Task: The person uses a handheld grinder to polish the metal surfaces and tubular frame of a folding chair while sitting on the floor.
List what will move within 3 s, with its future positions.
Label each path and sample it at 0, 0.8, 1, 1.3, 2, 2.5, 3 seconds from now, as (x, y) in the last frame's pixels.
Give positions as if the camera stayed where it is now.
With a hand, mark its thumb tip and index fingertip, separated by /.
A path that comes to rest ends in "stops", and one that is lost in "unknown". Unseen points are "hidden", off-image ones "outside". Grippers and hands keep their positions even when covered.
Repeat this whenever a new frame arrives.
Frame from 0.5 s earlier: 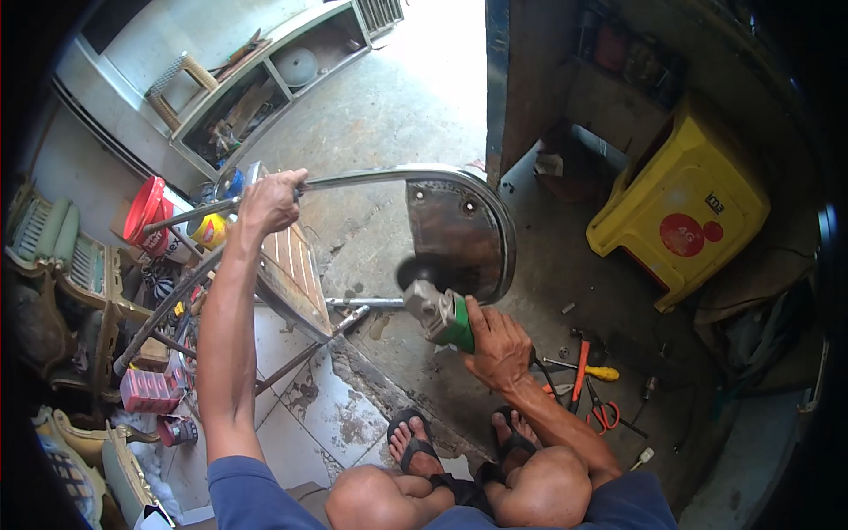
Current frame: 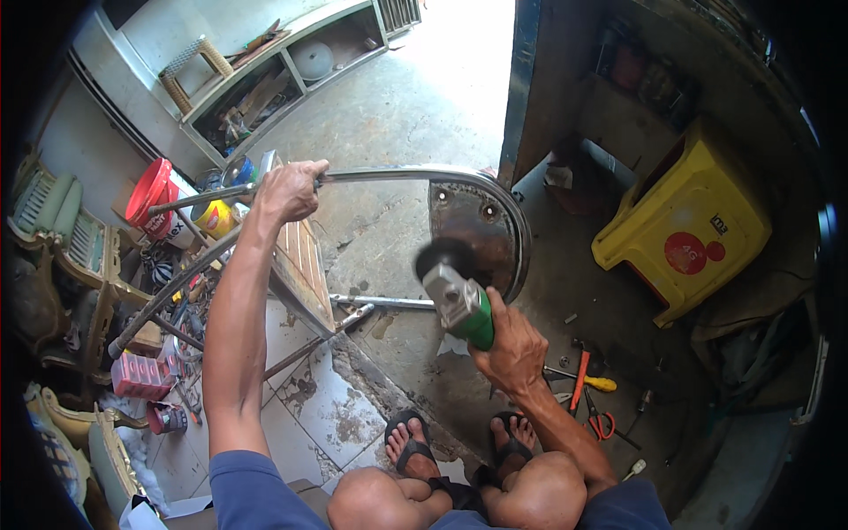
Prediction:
metal folding chair with wooden seat: (331, 262) (335, 259) (324, 261) (323, 256) (388, 260) (392, 257) (394, 253)
green handheld angle grinder: (460, 302) (489, 335) (494, 336) (518, 340) (508, 357) (514, 333) (518, 331)
left hand: (305, 184)/(318, 174) (292, 300)/(255, 299) (317, 295)/(282, 287) (288, 281)/(266, 267) (385, 243)/(375, 232) (395, 246)/(379, 229) (400, 245)/(381, 230)
right hand: (481, 338)/(495, 285) (498, 377)/(509, 325) (507, 376)/(522, 324) (512, 380)/(529, 327) (510, 395)/(531, 353) (505, 372)/(526, 337) (506, 368)/(532, 340)

